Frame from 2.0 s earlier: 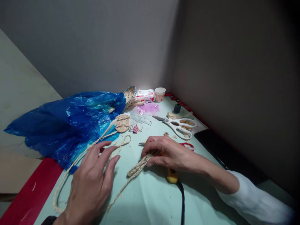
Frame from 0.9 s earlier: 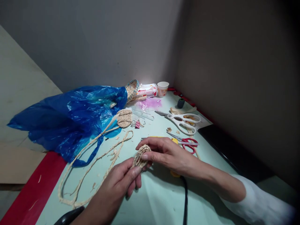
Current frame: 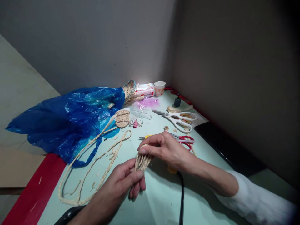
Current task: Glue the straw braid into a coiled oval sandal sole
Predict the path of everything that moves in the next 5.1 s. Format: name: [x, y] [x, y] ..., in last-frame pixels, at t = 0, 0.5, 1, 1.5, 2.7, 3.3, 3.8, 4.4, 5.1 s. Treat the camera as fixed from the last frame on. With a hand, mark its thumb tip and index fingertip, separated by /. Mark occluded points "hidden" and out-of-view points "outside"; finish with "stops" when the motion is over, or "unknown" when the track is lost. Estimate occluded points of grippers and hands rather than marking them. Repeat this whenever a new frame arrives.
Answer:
coiled straw braid sole: [142, 162] [145, 154] [137, 147] [140, 146] [147, 135] [147, 137] [148, 136] [140, 155] [135, 176]
left hand: [146, 170]/[150, 170] [142, 160]/[146, 172] [137, 158]/[138, 168] [145, 160]/[144, 171] [132, 165]/[133, 171] [125, 167]/[134, 168] [128, 165]/[133, 171] [132, 173]/[136, 174] [126, 170]/[129, 168]
right hand: [139, 151]/[141, 158] [142, 140]/[142, 144] [132, 149]/[136, 162] [133, 146]/[140, 166] [139, 146]/[149, 155] [136, 145]/[147, 153] [137, 145]/[146, 155] [133, 168]/[144, 175] [128, 196]/[147, 194]

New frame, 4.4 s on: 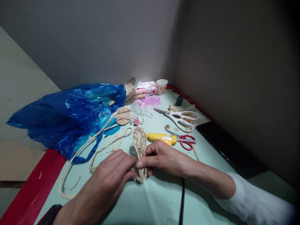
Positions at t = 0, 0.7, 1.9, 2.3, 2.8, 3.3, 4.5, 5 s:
coiled straw braid sole: [140, 153] [136, 174] [134, 172] [135, 171] [135, 168] [136, 172] [131, 169] [139, 175]
left hand: [133, 171]/[137, 172] [126, 167]/[130, 166] [127, 158]/[120, 163] [127, 157]/[124, 160] [122, 152]/[123, 151] [123, 149]/[128, 146] unknown
right hand: [133, 166]/[145, 173] [128, 194]/[147, 192] [126, 191]/[140, 191] [125, 189]/[139, 190] [131, 192]/[142, 190] [126, 194]/[140, 191] [130, 165]/[135, 172] [135, 146]/[141, 155]

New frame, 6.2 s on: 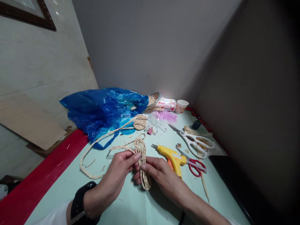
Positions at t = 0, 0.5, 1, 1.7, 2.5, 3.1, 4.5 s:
left hand: [144, 153]/[140, 164] [144, 153]/[140, 165] [144, 153]/[141, 165] [144, 153]/[142, 165] [144, 154]/[142, 163] [144, 152]/[143, 159] [141, 157]/[132, 160]
right hand: [139, 162]/[134, 174] [139, 162]/[138, 171] [139, 162]/[139, 173] [139, 161]/[137, 170] [139, 162]/[140, 170] [141, 162]/[141, 170] [148, 195]/[139, 178]

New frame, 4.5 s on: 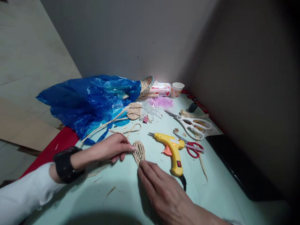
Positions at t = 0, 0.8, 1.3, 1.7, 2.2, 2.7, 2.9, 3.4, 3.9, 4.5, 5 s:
coiled straw braid sole: [139, 155] [140, 155] [141, 156] [140, 161] [141, 162] [140, 155] [140, 153] stops
left hand: [138, 148]/[128, 152] [130, 141]/[119, 148] [140, 158]/[146, 151] [140, 156]/[146, 152] [140, 155]/[145, 152] [141, 155]/[145, 152] [139, 152]/[145, 146] [124, 153]/[138, 150] [126, 153]/[140, 149] [135, 144]/[144, 148] [137, 144]/[144, 148]
right hand: [148, 184]/[138, 169] [148, 181]/[137, 167] [146, 182]/[136, 169] [156, 196]/[142, 180] [154, 205]/[139, 187] [142, 197]/[136, 171] [141, 198]/[136, 172] [148, 195]/[136, 171] [138, 197]/[133, 172] [135, 205]/[132, 170] [148, 191]/[132, 162]

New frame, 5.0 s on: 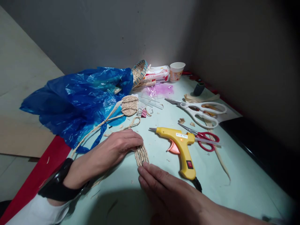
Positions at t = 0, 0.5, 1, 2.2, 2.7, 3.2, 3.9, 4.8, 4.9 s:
coiled straw braid sole: [142, 156] [142, 156] [141, 157] [142, 169] [143, 171] [141, 164] [139, 165] [127, 157] [122, 148]
right hand: [155, 206]/[130, 174] [145, 210]/[136, 177] [150, 217]/[138, 181] outside/[146, 204] [156, 203]/[158, 174] [160, 194]/[149, 179] [150, 175]/[150, 177] [154, 161]/[147, 160] [149, 150]/[144, 151]

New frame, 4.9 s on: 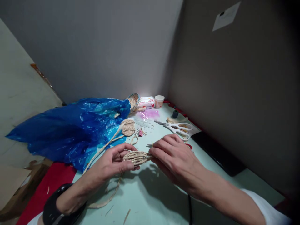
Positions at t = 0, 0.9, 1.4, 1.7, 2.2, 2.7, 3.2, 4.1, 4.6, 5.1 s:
coiled straw braid sole: [137, 157] [134, 154] [133, 156] [134, 159] [133, 156] [134, 158] [131, 156] [127, 158] [127, 160] [129, 161]
yellow hot glue gun: [150, 146] [150, 146] [150, 146] [150, 146] [150, 146] [150, 146] [168, 154] [162, 153] [157, 152] [158, 153]
left hand: [136, 162]/[136, 153] [135, 152]/[133, 150] [132, 154]/[129, 156] [133, 156]/[130, 158] [129, 151]/[128, 153] [131, 151]/[129, 155] [125, 148]/[125, 151] [120, 148]/[122, 154] [120, 147]/[125, 155] [125, 155]/[127, 155]
right hand: [155, 155]/[151, 158] [147, 148]/[144, 146] [147, 146]/[146, 146] [146, 148]/[144, 147] [148, 142]/[147, 142] [179, 142]/[184, 150] [173, 162]/[176, 163] unknown

